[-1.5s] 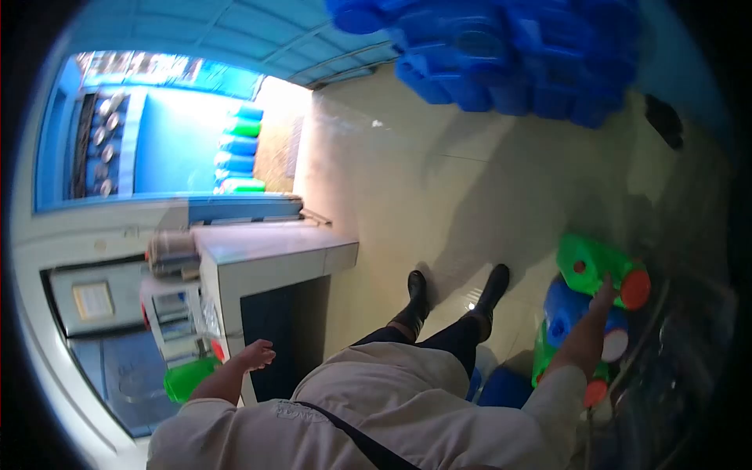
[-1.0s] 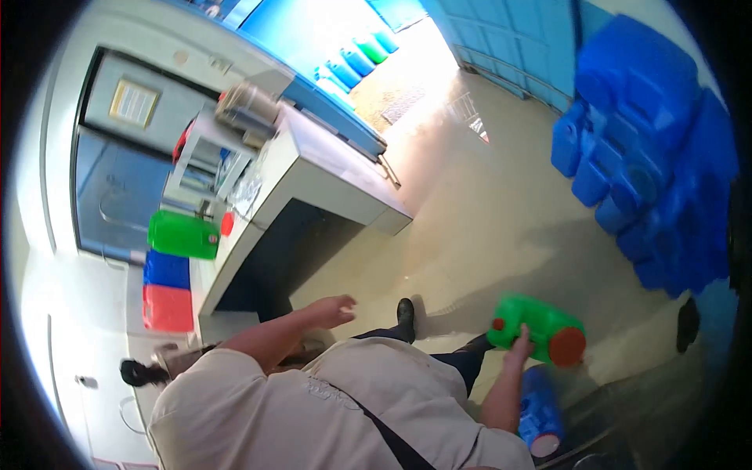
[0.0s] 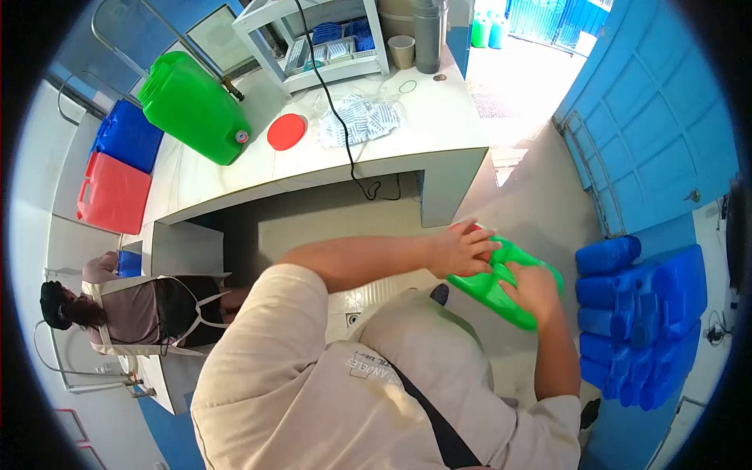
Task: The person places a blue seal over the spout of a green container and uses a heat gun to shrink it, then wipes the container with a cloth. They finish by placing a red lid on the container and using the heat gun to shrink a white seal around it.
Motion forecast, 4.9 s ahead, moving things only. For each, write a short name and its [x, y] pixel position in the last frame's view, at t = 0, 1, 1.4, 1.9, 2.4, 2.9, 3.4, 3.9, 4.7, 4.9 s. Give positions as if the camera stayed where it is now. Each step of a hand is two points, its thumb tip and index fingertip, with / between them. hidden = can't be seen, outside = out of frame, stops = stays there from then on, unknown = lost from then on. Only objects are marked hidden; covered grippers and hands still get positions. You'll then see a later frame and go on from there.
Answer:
green plastic water container: [503, 286] [508, 264] [492, 395] [513, 395] [534, 394] [521, 295] [522, 276] [529, 269] [548, 118] [499, 73]
large red screw lid: [472, 235] [459, 186] [399, 199] [376, 217] [382, 224] [510, 233] [558, 230] [530, 224] [578, 1] outside
left hand: [452, 272]/[490, 266] [472, 198]/[462, 152] [417, 205]/[402, 173] [397, 224]/[381, 189] [405, 238]/[388, 192] [499, 260]/[527, 210] [563, 256]/[589, 188] [559, 236]/[560, 144] [297, 125]/[291, 116] [305, 108]/[301, 98]
right hand: [504, 283]/[512, 268] [524, 256]/[530, 238] [516, 376]/[520, 373] [520, 400]/[522, 400] [528, 369]/[529, 370] [532, 291]/[541, 275] [540, 271]/[552, 248] [546, 266]/[556, 243] [645, 110]/[655, 90] [546, 20]/[547, 9]

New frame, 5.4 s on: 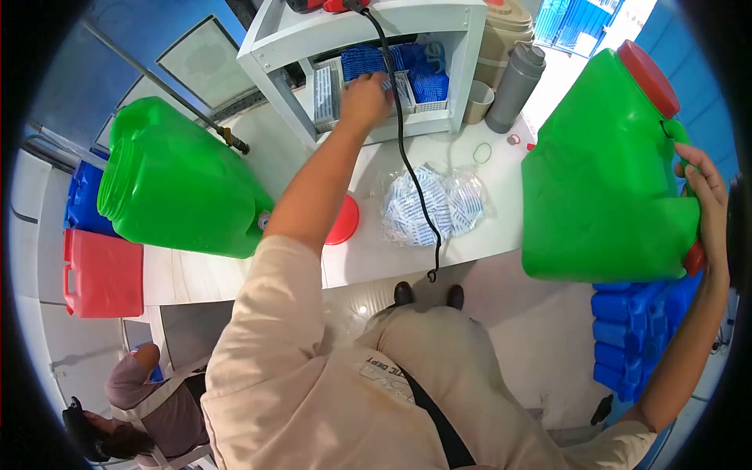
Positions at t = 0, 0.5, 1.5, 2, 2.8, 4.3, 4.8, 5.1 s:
clear plastic bag of white seals: [431, 206] [431, 206] [431, 206] [431, 206] [431, 205] [377, 208] stops
left hand: [390, 89]/[385, 76] [430, 106]/[439, 91] [420, 104]/[424, 93] [325, 97]/[326, 93] [410, 204]/[395, 159] [380, 51]/outside [343, 104]/[338, 94] [410, 84]/[414, 70]
right hand: [688, 168]/[679, 148] [687, 164]/[675, 147] [684, 152]/[672, 141] [681, 148]/[671, 136] [684, 153]/[671, 136] [636, 122]/[613, 115] [607, 75]/[584, 76] [615, 74]/[588, 74]

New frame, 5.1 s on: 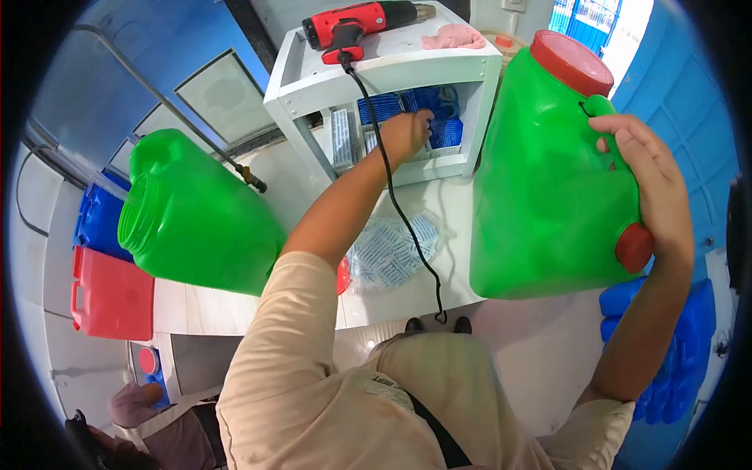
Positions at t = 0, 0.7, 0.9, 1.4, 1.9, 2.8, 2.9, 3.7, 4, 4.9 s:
blue shrink seal: hidden hidden hidden [422, 114] [386, 267] [606, 343] [599, 351] [646, 261] [688, 263] [647, 262]
left hand: [427, 131]/[430, 116] [434, 128]/[432, 126] [431, 129]/[430, 127] [426, 116]/[419, 109] [389, 291]/[385, 271] [610, 356]/[617, 326] [603, 357]/[609, 327] [599, 277]/[648, 230] [613, 275]/[682, 239] [607, 304]/[673, 267]
right hand: [622, 131]/[598, 131] [624, 135]/[599, 131] [625, 136]/[601, 132] [625, 139]/[601, 120] [668, 289]/[688, 235] [611, 361]/[612, 343] [610, 363]/[611, 347] [643, 283]/[653, 274] [679, 274]/[688, 270] [615, 319]/[648, 288]

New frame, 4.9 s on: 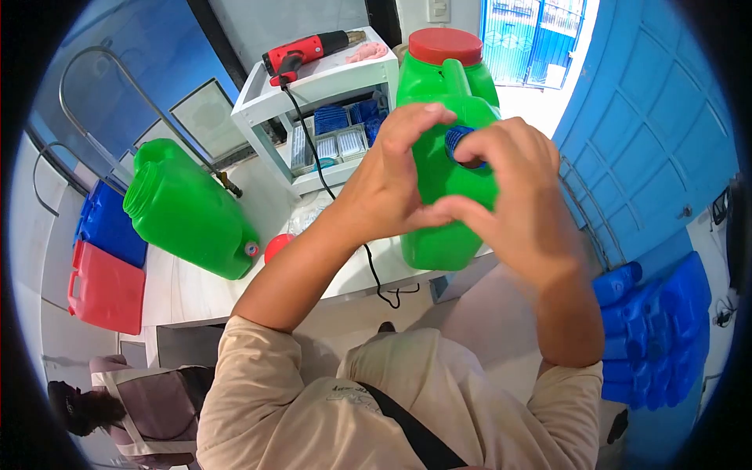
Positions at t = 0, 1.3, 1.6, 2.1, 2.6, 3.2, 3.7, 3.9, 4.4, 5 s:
red and black heat gun: hidden [291, 52] [262, 22] [563, 81] [652, 275] [582, 291] [574, 297] [572, 289] [587, 290] [587, 279]
left hand: [464, 206]/[443, 116] [294, 57]/[293, 63] [271, 43]/[277, 46] [465, 236]/[432, 154] [488, 189]/[462, 95] [452, 170]/[495, 99] [404, 153]/[476, 82] [392, 151]/[458, 76] [466, 183]/[497, 66] [465, 167]/[492, 70]
right hand: [455, 204]/[469, 162] [515, 136]/[500, 111] [514, 136]/[504, 112] [526, 269]/[564, 133] [615, 329]/[634, 281] [580, 317]/[590, 295] [556, 317]/[556, 305] [551, 317]/[553, 305] [562, 335]/[559, 312] [565, 337]/[559, 302]

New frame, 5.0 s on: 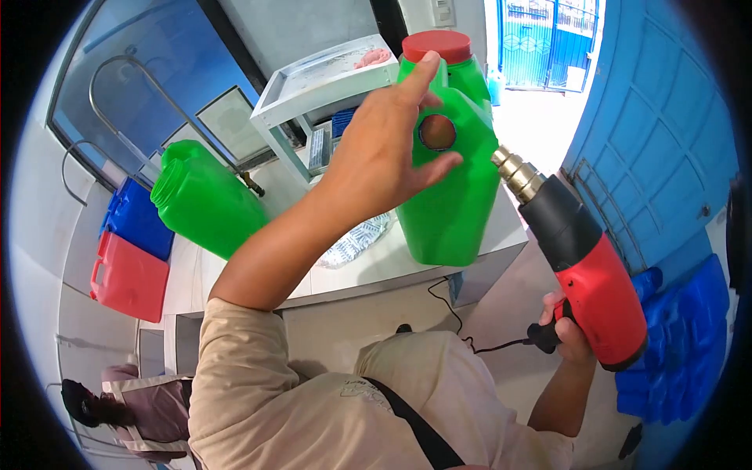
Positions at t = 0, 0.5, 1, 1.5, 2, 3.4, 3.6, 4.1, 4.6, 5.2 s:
green plastic water container: [447, 159] [447, 159] [447, 159] [447, 159] [447, 159] [419, 149] [423, 151] [496, 167] [420, 173] [370, 147]
large red screw lid: [437, 46] [437, 46] [437, 46] [437, 46] [437, 46] [418, 49] [420, 52] [550, 101] [467, 128] [442, 120]
blue shrink seal: [437, 133] [437, 133] [437, 133] [437, 133] [437, 133] [503, 140] [531, 149] hidden hidden hidden
red and black heat gun: [583, 268] [551, 238] [231, 78] [301, 68] [309, 67] stops
left hand: [439, 150]/[436, 55] [403, 235]/[394, 186] [256, 241]/[231, 218] [148, 176]/[144, 161] [181, 153]/[173, 158] [158, 240]/[153, 240] [264, 234]/[257, 218] [304, 239]/[301, 225] [320, 207]/[321, 200] [321, 191]/[324, 184]
right hand: [556, 327]/[553, 292] [532, 351]/[513, 252] [223, 106]/[252, 78] [302, 72]/[308, 62] [240, 178]/[240, 177] [426, 71]/[457, 56] [452, 84]/[470, 65] [576, 60]/[561, 41] [480, 86]/[473, 71] [454, 60]/[444, 37]

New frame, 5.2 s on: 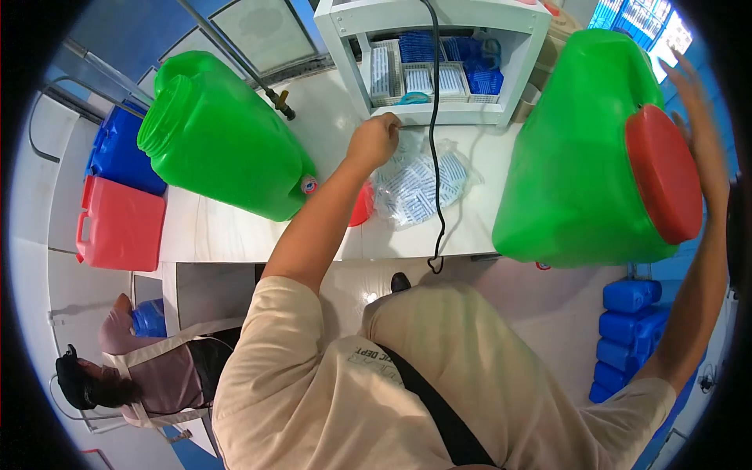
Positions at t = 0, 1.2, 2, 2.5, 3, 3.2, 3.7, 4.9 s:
red and black heat gun: outside outside outside outside [477, 369] [549, 373] [605, 353] [607, 317]
white shrink seal: hidden [394, 168] [297, 230] [276, 227] [400, 269] [489, 282] [545, 270] [547, 263]
left hand: [393, 132]/[397, 123] [377, 176]/[370, 162] [291, 240]/[287, 225] [267, 234]/[265, 226] [388, 280]/[384, 271] [476, 294]/[471, 283] [549, 278]/[531, 270] [545, 272]/[533, 260]
right hand: [671, 98]/[674, 71] [406, 162]/[410, 165] outside outside [521, 404]/[508, 372] [557, 411]/[557, 384] [595, 388]/[597, 383] [608, 355]/[599, 340]

